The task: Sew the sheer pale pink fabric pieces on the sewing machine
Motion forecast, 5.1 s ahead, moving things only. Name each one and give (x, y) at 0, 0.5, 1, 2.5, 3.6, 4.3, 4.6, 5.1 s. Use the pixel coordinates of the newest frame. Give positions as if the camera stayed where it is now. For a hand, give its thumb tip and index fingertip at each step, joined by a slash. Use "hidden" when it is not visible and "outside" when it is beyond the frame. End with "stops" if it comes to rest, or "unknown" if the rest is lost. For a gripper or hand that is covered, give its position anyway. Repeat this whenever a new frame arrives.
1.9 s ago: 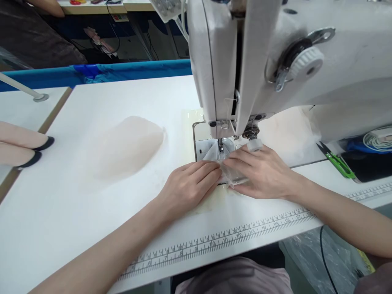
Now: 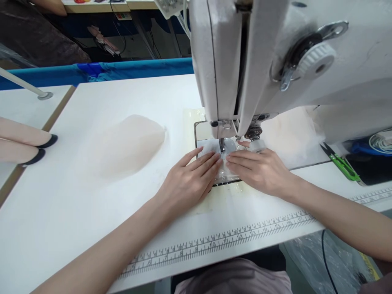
sheer pale pink fabric piece: (222, 160) (223, 157) (222, 157) (222, 146) (219, 173) (217, 172) (216, 172) (213, 182)
left hand: (217, 173)/(225, 162) (218, 173)/(224, 161) (221, 180)/(224, 164) (218, 164)/(218, 146) (211, 175)/(206, 171) (201, 174)/(208, 159) (214, 171)/(207, 175) (219, 176)/(219, 174)
right hand: (236, 163)/(229, 166) (235, 162)/(229, 162) (241, 161)/(230, 163) (244, 151)/(230, 151) (231, 183)/(230, 183) (235, 178)/(235, 171) (230, 172)/(230, 173) (230, 175)/(229, 174)

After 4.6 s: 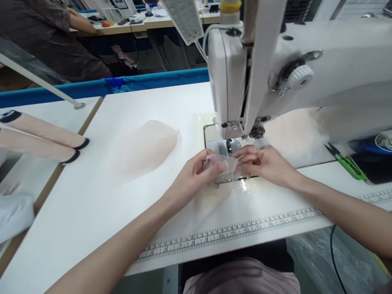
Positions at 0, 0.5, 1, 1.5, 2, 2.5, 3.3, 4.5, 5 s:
sheer pale pink fabric piece: (224, 168) (222, 177) (223, 176) (221, 176) (222, 181) (224, 190) (230, 178) (231, 170) (231, 169)
left hand: (223, 167)/(216, 171) (227, 172)/(227, 171) (229, 170)/(230, 170) (228, 170)/(230, 171) (228, 173)/(227, 174) (234, 183)/(234, 184) (228, 180)/(239, 168) (231, 170)/(237, 158) (231, 166)/(237, 155)
right hand: (237, 168)/(237, 170) (237, 172)/(236, 170) (236, 169)/(234, 168) (238, 169)/(234, 171) (239, 176)/(233, 178) (243, 192)/(239, 198) (238, 157)/(236, 161) (247, 157)/(242, 158) (246, 154)/(242, 155)

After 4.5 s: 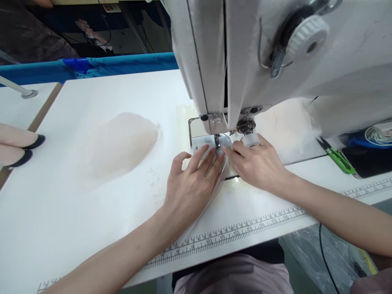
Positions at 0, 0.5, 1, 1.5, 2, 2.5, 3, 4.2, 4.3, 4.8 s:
sheer pale pink fabric piece: (219, 170) (219, 168) (218, 170) (217, 160) (221, 166) (221, 163) (219, 156) stops
left hand: (219, 169)/(226, 156) (219, 165)/(225, 153) (214, 186)/(217, 180) (222, 161)/(215, 167) (215, 178)/(226, 168) (214, 175)/(225, 164) (213, 162)/(223, 152) (209, 164)/(221, 155) (209, 163)/(221, 154) unknown
right hand: (237, 154)/(232, 156) (236, 152)/(231, 152) (233, 160)/(230, 169) (231, 153)/(227, 156) (235, 162)/(232, 172) (234, 161)/(233, 168) (234, 151)/(227, 156) (227, 159)/(225, 154) (228, 159)/(224, 153) (227, 158)/(223, 151)

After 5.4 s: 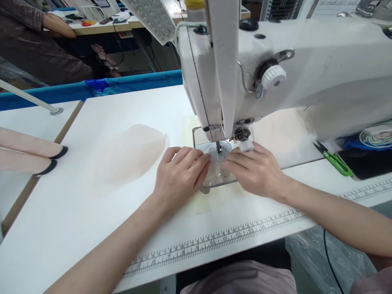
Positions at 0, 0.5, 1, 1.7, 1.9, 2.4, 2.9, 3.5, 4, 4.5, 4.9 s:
sheer pale pink fabric piece: (217, 163) (216, 165) (221, 164) (222, 164) (222, 165) (220, 162) (220, 162) (219, 160) (218, 158) (219, 155) (217, 179)
left hand: (207, 164)/(211, 160) (202, 163)/(217, 159) (211, 173)/(225, 160) (211, 173)/(223, 160) (212, 172)/(222, 160) (211, 175)/(220, 163) (211, 170)/(223, 158) (211, 170)/(222, 158) (212, 165)/(219, 150) (212, 164)/(216, 151) (210, 180)/(209, 181)
right hand: (236, 161)/(224, 166) (228, 173)/(222, 170) (229, 160)/(228, 154) (230, 159)/(227, 155) (235, 160)/(224, 160) (237, 162)/(227, 167) (238, 159)/(227, 161) (238, 159)/(226, 163) (234, 156)/(224, 156) (237, 156)/(226, 152) (235, 196)/(222, 179)

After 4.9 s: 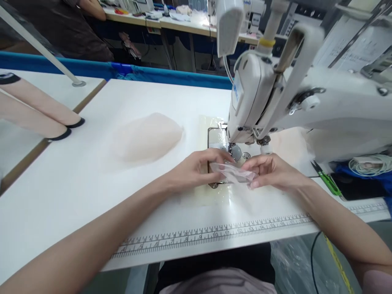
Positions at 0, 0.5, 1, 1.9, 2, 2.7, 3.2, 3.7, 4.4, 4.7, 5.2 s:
sheer pale pink fabric piece: (233, 172) (221, 197) (155, 192) (142, 139) (146, 140) hidden hidden hidden hidden hidden hidden
sheer pale pink fabric piece: hidden hidden hidden hidden hidden (288, 154) (286, 226) (254, 211) (238, 187) (237, 184) (233, 184)
left hand: (226, 173)/(225, 174) (193, 252)/(207, 247) (150, 184)/(149, 190) (131, 114)/(140, 110) (126, 108)/(137, 105) (271, 188)/(268, 186) (276, 173)/(269, 180) (248, 199)/(238, 212) (238, 188)/(227, 186) (233, 173)/(227, 185) (230, 178)/(228, 187)
right hand: (249, 189)/(238, 174) (228, 175)/(215, 182) (183, 180)/(173, 180) (183, 141)/(170, 126) (193, 150)/(176, 132) (298, 171)/(288, 170) (276, 222)/(289, 226) (236, 178)/(260, 191) (235, 164)/(240, 161) (244, 171)/(241, 164) (226, 191)/(227, 177)

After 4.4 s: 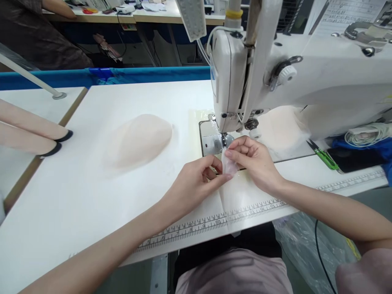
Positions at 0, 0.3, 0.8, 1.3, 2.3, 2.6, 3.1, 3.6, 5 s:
sheer pale pink fabric piece: (232, 176) (231, 173) (226, 174) (214, 172) (222, 165) (222, 164) (222, 166) (221, 167) (223, 171)
left hand: (232, 176)/(222, 177) (225, 163)/(222, 176) (224, 168)/(223, 177) (206, 149)/(216, 156) (225, 163)/(218, 162) (221, 163)/(223, 160) (220, 165)/(222, 166) (220, 165)/(222, 166) (227, 170)/(223, 180)
right hand: (225, 153)/(231, 150) (236, 159)/(232, 153) (219, 181)/(220, 168) (220, 175)/(229, 177) (226, 162)/(228, 162) (232, 161)/(230, 164) (230, 164)/(226, 161) (230, 165)/(227, 161) (231, 165)/(232, 169)

